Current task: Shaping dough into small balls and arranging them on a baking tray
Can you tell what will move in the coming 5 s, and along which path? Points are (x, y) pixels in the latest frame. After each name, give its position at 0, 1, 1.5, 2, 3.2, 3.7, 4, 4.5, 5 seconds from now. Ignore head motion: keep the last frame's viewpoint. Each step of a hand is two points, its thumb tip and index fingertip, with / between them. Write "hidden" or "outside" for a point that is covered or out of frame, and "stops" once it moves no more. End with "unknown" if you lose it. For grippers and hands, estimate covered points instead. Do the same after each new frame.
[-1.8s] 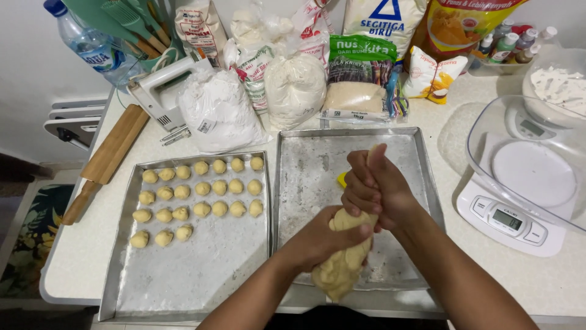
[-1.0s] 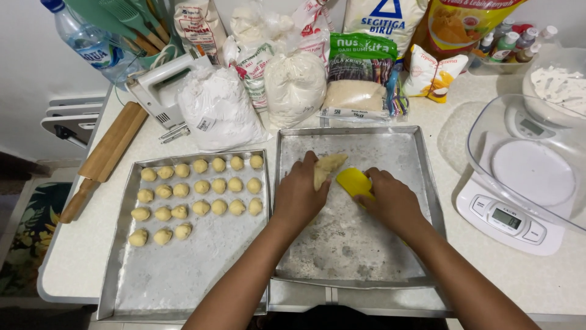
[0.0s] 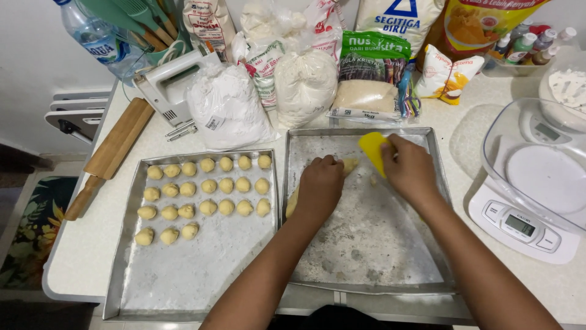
large lump of yellow dough: (319, 183) (310, 186) (311, 186) (313, 186) (315, 188) (313, 185) (312, 184) (310, 185) (303, 182)
yellow plastic spatula: (375, 153) (348, 148) (377, 135) (355, 145) (372, 127) (362, 155) (352, 152) (345, 159) (339, 156)
right hand: (381, 146)/(382, 151) (348, 162)/(348, 141) (360, 148)/(377, 132) (351, 161)/(358, 140) (354, 133)/(364, 136) (367, 160)/(368, 147) (358, 153)/(361, 142) (353, 160)/(351, 158) (347, 157)/(345, 162)

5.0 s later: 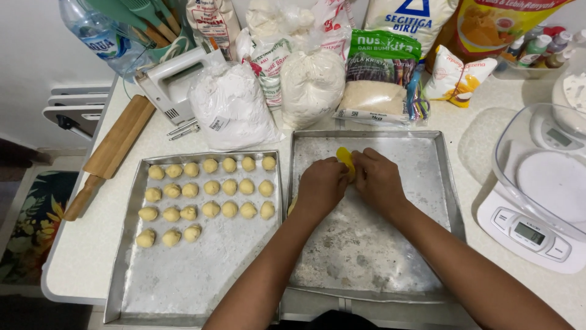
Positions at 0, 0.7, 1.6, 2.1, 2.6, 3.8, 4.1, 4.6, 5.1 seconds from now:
large lump of yellow dough: (313, 192) (314, 195) (322, 197) (321, 202) stops
yellow plastic spatula: (346, 160) (338, 151) (387, 177) (391, 180) stops
small dough ball: hidden hidden (356, 165) (367, 163) (363, 167) (368, 180) (372, 183) (365, 174) (365, 179)
left hand: (344, 177)/(346, 174) (343, 176)/(346, 174) (343, 177)/(342, 173) (345, 162)/(347, 147) (358, 166)/(355, 167) (373, 183)/(365, 173) (373, 184)/(365, 176) (368, 178)/(360, 174) (367, 178)/(363, 181)
right hand: (355, 161)/(352, 167) (349, 155)/(349, 162) (388, 165)/(386, 149) (366, 166)/(359, 156) (368, 180)/(368, 156) (375, 170)/(379, 157) (372, 168)/(378, 164) (369, 178)/(365, 167) (368, 177)/(366, 171)

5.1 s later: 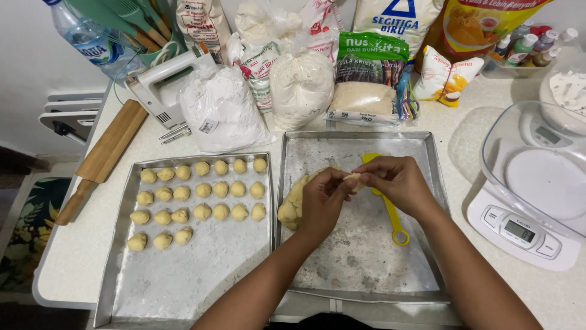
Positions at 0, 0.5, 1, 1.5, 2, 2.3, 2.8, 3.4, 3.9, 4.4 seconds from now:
large lump of yellow dough: (297, 202) (297, 202) (297, 202) (297, 202) (297, 202) (297, 202) (297, 202) (297, 202) (304, 191) (301, 194)
yellow plastic spatula: (377, 180) (377, 180) (377, 180) (377, 180) (377, 180) (377, 180) (377, 180) (379, 174) (368, 171) (350, 164)
small dough ball: (353, 179) (356, 169) (370, 169) (578, 174) outside stops
left hand: (355, 178)/(352, 181) (350, 177)/(351, 173) (351, 180)/(342, 161) (331, 180)/(327, 167) (332, 177)/(327, 168) (333, 175)/(323, 166) (332, 177)/(323, 170) (337, 181)/(332, 167) (334, 184)/(341, 175) (335, 182)/(337, 177)
right hand: (357, 177)/(355, 171) (359, 176)/(359, 153) (370, 169)/(365, 157) (574, 165)/outside (390, 165)/(383, 159) (381, 167)/(377, 163) (383, 168)/(378, 163) (380, 185)/(387, 166) (378, 166)/(371, 153) (359, 161)/(359, 154)

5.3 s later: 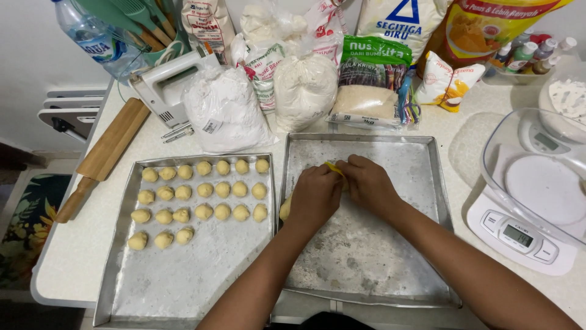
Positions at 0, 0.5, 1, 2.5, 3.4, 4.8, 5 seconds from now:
yellow plastic spatula: (336, 171) (334, 171) (375, 165) stops
small dough ball: (583, 187) (583, 187) (583, 187) (573, 166) (355, 181) stops
left hand: (340, 181)/(341, 180) (340, 188)/(338, 189) (331, 184)/(330, 185) (337, 182)/(336, 170) (353, 180)/(352, 171) (360, 179)/(362, 172) (368, 187)/(362, 175)
right hand: (344, 169)/(340, 174) (342, 169)/(342, 177) (380, 159)/(376, 148) (572, 164)/(574, 159) (364, 189)/(357, 171) (367, 181)/(364, 171) (365, 180)/(361, 173)

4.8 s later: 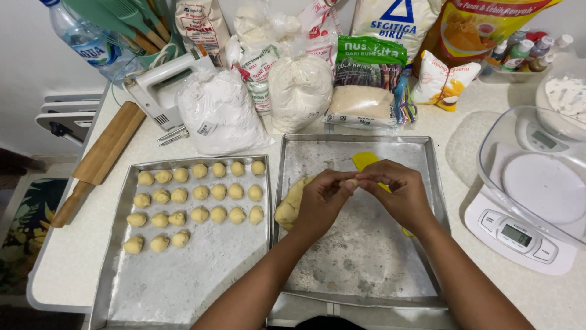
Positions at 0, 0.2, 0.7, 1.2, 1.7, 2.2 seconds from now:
small dough ball: (352, 182) (349, 186) (352, 198) (304, 154) (324, 164) (344, 176)
left hand: (354, 181)/(356, 173) (361, 188)/(356, 177) (362, 197)/(359, 192) (289, 148)/(299, 142) (315, 159)/(321, 156) (340, 175)/(332, 168)
right hand: (360, 183)/(357, 173) (359, 181)/(355, 174) (363, 190)/(382, 175) (339, 177)/(343, 159) (349, 171)/(333, 160) (344, 179)/(343, 164)

